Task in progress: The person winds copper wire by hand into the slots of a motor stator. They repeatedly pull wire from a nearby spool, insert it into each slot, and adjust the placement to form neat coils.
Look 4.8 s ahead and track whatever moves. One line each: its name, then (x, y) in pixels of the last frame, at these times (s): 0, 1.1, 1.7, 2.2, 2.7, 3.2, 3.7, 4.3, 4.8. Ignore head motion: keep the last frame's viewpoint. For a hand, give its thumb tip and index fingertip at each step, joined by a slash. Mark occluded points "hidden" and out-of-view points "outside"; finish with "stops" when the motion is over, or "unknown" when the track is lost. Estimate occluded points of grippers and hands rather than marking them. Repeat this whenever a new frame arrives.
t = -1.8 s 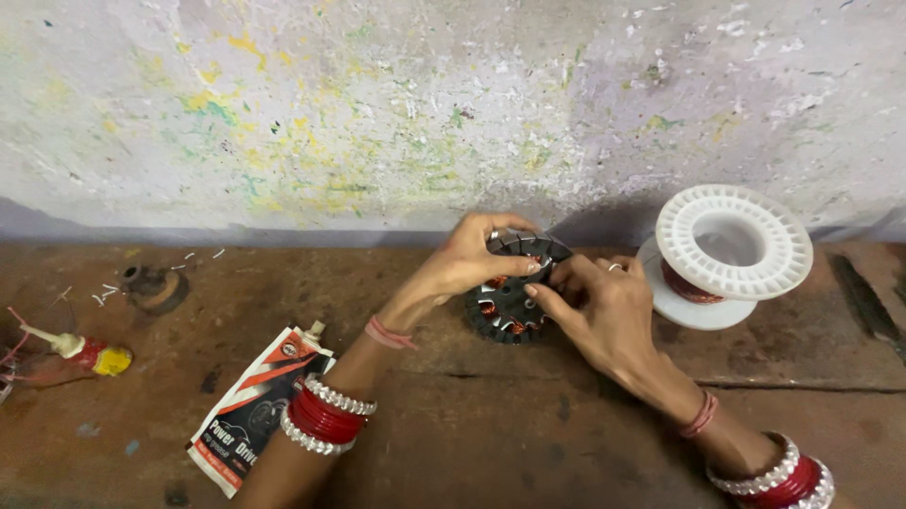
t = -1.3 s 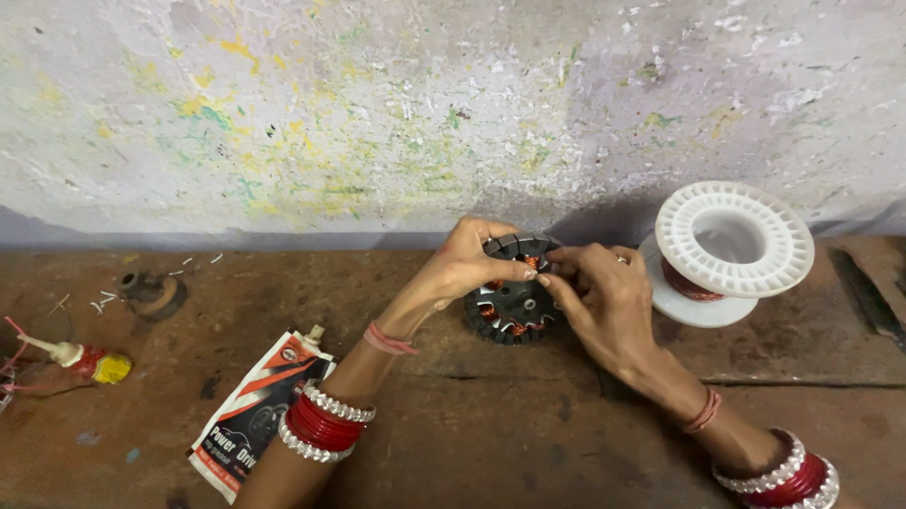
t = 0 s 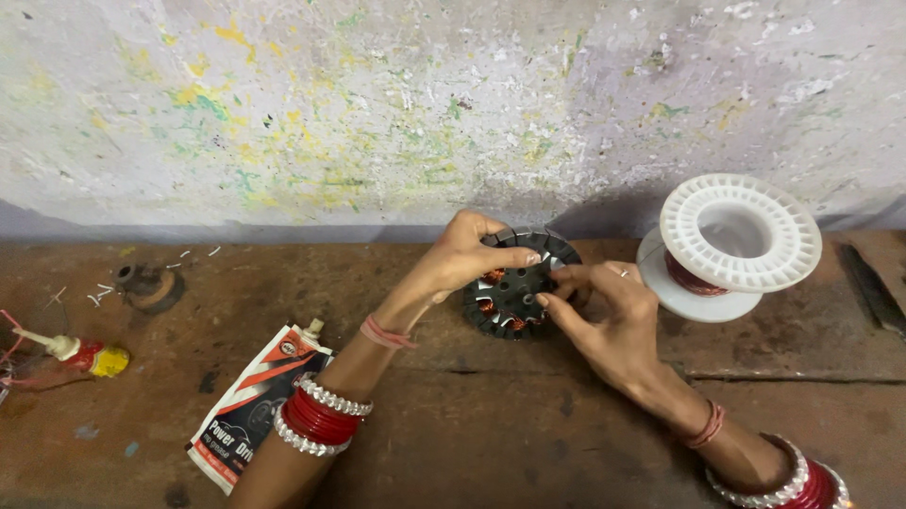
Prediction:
thin copper wire strand: (552, 284) (552, 272) (552, 284) (553, 286) (553, 288) (554, 290) (567, 272) (566, 265) (567, 263)
left hand: (531, 260)/(526, 257) (533, 265)/(526, 263) (539, 262)/(538, 255) (541, 261)/(536, 256) (536, 306)/(552, 285) (545, 303)/(541, 291) (540, 295)/(533, 283) (537, 295)/(527, 285) (526, 281)/(514, 267)
right hand: (549, 294)/(557, 276) (549, 280)/(558, 283) (552, 293)/(565, 303) (552, 291)/(569, 305) (557, 306)/(559, 290) (564, 303)/(565, 294) (574, 273)/(580, 263) (571, 266)/(582, 257) (577, 264)/(585, 258)

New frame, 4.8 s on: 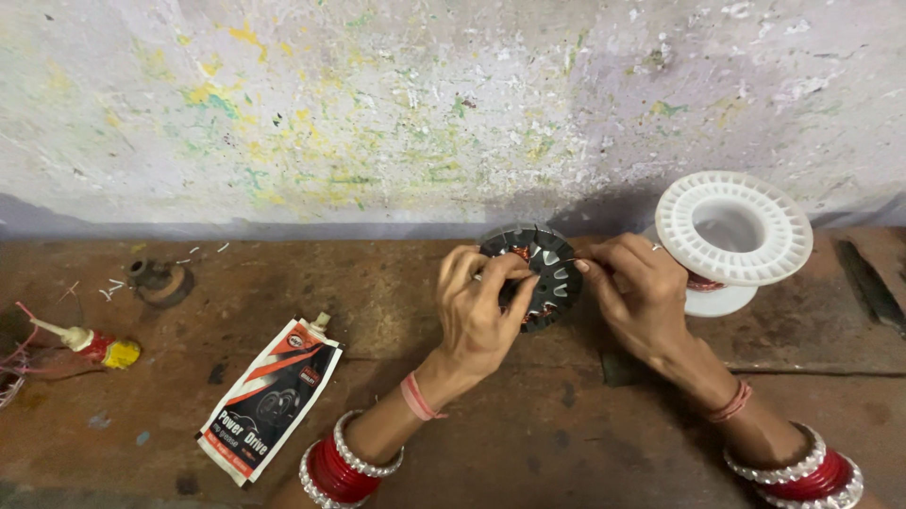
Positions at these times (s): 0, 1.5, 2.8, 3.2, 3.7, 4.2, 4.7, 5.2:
thin copper wire strand: (573, 260) (509, 219) (539, 220) (541, 220) (543, 220) (544, 216) (545, 212) (545, 208)
left hand: (533, 278)/(521, 264) (517, 264)/(505, 264) (509, 255)/(507, 224) (508, 250)/(505, 224) (514, 260)/(504, 224) (514, 260)/(504, 225) (509, 261)/(505, 229) (511, 255)/(515, 238)
right hand: (583, 262)/(591, 255) (511, 210)/(515, 202) (547, 224)/(547, 213) (545, 236)/(548, 220) (544, 235)/(548, 221) (547, 235)/(556, 219) (546, 233)/(554, 218) (551, 200)/(553, 205)

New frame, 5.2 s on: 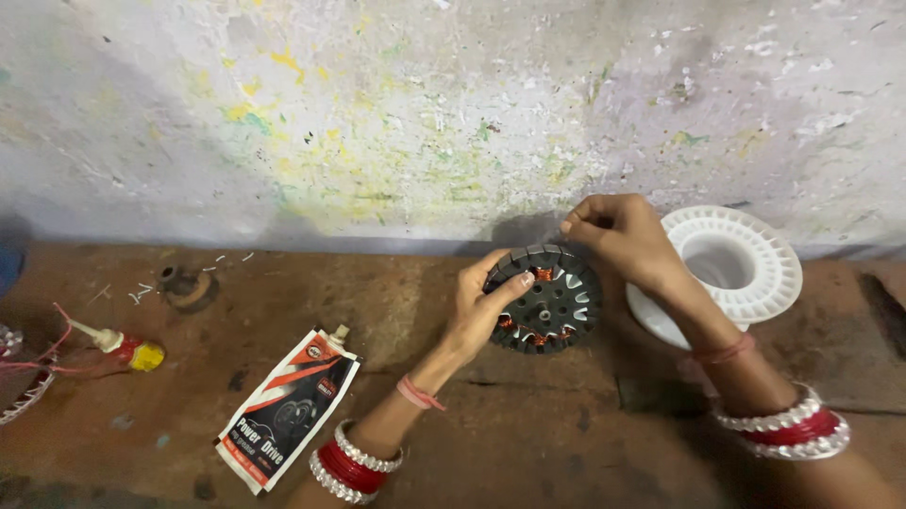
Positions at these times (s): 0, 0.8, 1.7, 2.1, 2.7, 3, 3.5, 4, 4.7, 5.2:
white spool of copper wire: (716, 277) (716, 277) (716, 277) (716, 277) (676, 279) (770, 278) (783, 260) (784, 254) (781, 269) (781, 269)
thin copper wire strand: (563, 233) (574, 290) (576, 334) hidden hidden hidden hidden hidden hidden (574, 229)
left hand: (528, 278)/(533, 262) (528, 281)/(531, 272) (531, 280)/(530, 267) (542, 305)/(559, 286) (565, 328)/(554, 321) (561, 331)/(551, 326) (568, 328)/(555, 322) (567, 325)/(557, 321) (556, 311)/(550, 306) (538, 297)/(528, 293)
right hand: (569, 226)/(571, 230) (581, 300)/(569, 286) (577, 340)/(575, 344) (582, 339)/(578, 343) (599, 240)/(655, 200) (746, 300)/(737, 216) (753, 271)/(754, 176) (730, 227)/(802, 152) (636, 311)/(608, 291) (584, 225)/(593, 226)

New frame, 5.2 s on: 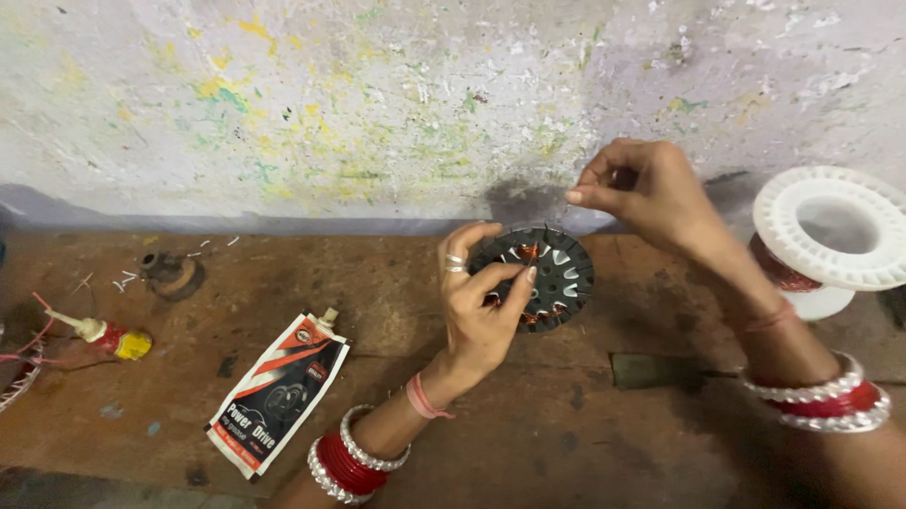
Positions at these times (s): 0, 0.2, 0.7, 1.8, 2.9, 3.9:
thin copper wire strand: (568, 202) (536, 201) (521, 211) (546, 220) (544, 221) (571, 259)
left hand: (530, 274)/(520, 270) (527, 272)/(520, 273) (528, 275)/(522, 271) (516, 265)/(508, 225) (504, 269)/(501, 235) (522, 270)/(524, 246)
right hand: (578, 198)/(587, 198) (540, 194)/(553, 192) (524, 207)/(536, 205) (537, 229)/(546, 227) (539, 232)/(545, 233) (585, 265)/(569, 255)

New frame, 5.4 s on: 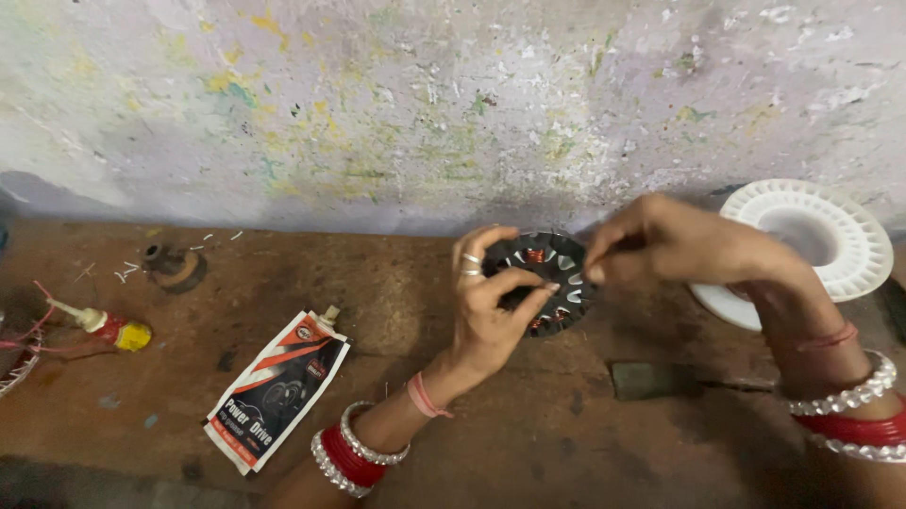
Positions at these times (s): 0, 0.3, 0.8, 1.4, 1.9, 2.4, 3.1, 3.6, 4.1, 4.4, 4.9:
thin copper wire strand: (586, 277) (551, 206) (522, 216) (553, 224) (553, 223) (568, 226) (566, 232) (580, 282) (574, 293) stops
left hand: (551, 289)/(538, 280) (533, 270)/(525, 264) (529, 273)/(520, 263) (527, 276)/(518, 233) (532, 272)/(521, 234) (531, 271)/(524, 238) (528, 269)/(521, 241) (529, 269)/(519, 240) (530, 266)/(520, 239) (530, 266)/(506, 214) (556, 302)/(557, 283)
right hand: (601, 277)/(580, 269) (557, 204)/(557, 199) (530, 213)/(537, 212) (544, 243)/(554, 241) (545, 239)/(552, 243) (579, 229)/(573, 226) (586, 244)/(567, 234) (588, 288)/(567, 284) (582, 295)/(558, 294) (579, 305)/(560, 298) (590, 284)/(582, 285)

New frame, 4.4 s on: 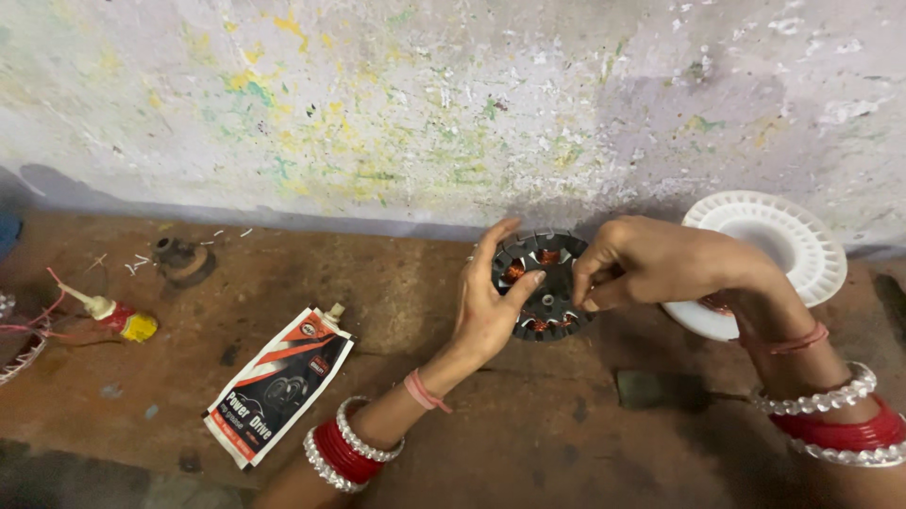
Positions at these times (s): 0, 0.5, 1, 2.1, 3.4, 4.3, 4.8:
white spool of copper wire: (753, 266) (753, 266) (729, 268) (747, 269) stops
thin copper wire strand: (582, 305) (581, 299) hidden hidden (569, 231) (528, 220) (529, 225)
left hand: (538, 275)/(515, 221) (563, 311)/(565, 292) (568, 311)/(558, 303) (566, 311)/(561, 303) (541, 280)/(533, 273) stops
right hand: (586, 314)/(568, 307) (598, 294)/(589, 295) (670, 223)/(742, 197) (683, 252)/(668, 199) (582, 227)/(583, 224) (536, 212)/(544, 211) (537, 225)/(544, 226)

